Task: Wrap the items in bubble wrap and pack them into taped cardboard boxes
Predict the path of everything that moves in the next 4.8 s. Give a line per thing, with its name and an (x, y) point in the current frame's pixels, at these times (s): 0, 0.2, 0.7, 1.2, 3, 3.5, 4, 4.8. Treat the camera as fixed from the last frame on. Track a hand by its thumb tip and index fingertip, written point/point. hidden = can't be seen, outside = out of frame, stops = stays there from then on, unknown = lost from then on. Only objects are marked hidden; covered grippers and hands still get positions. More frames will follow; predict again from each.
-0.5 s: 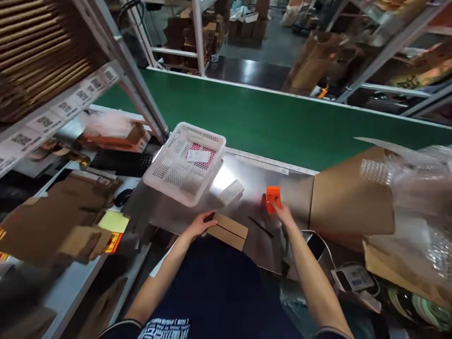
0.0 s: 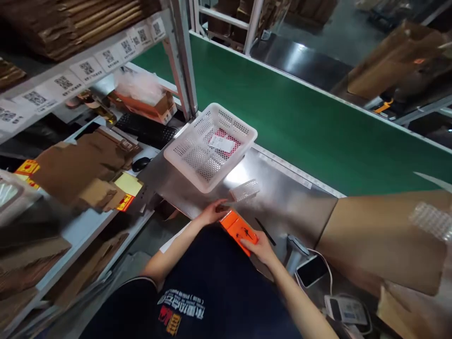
small brown cardboard box: (230, 219) (228, 219) (229, 218) (226, 217) (236, 226) (229, 221) (230, 222) (247, 225)
orange tape dispenser: (239, 231) (243, 235) (242, 233) (243, 235) (261, 253) (250, 243) (249, 241) (288, 206)
left hand: (230, 212)/(230, 206) (228, 210)/(226, 217) (229, 210)/(226, 219) (218, 204)/(218, 208) (228, 231)/(236, 211) (224, 234)/(241, 227) (220, 229)/(238, 229) (230, 226)/(245, 207)
right hand: (239, 240)/(239, 241) (245, 246)/(245, 250) (241, 243)/(241, 243) (242, 241)/(243, 245) (260, 257)/(264, 265) (254, 252)/(253, 253) (249, 243)/(255, 250) (283, 210)/(288, 208)

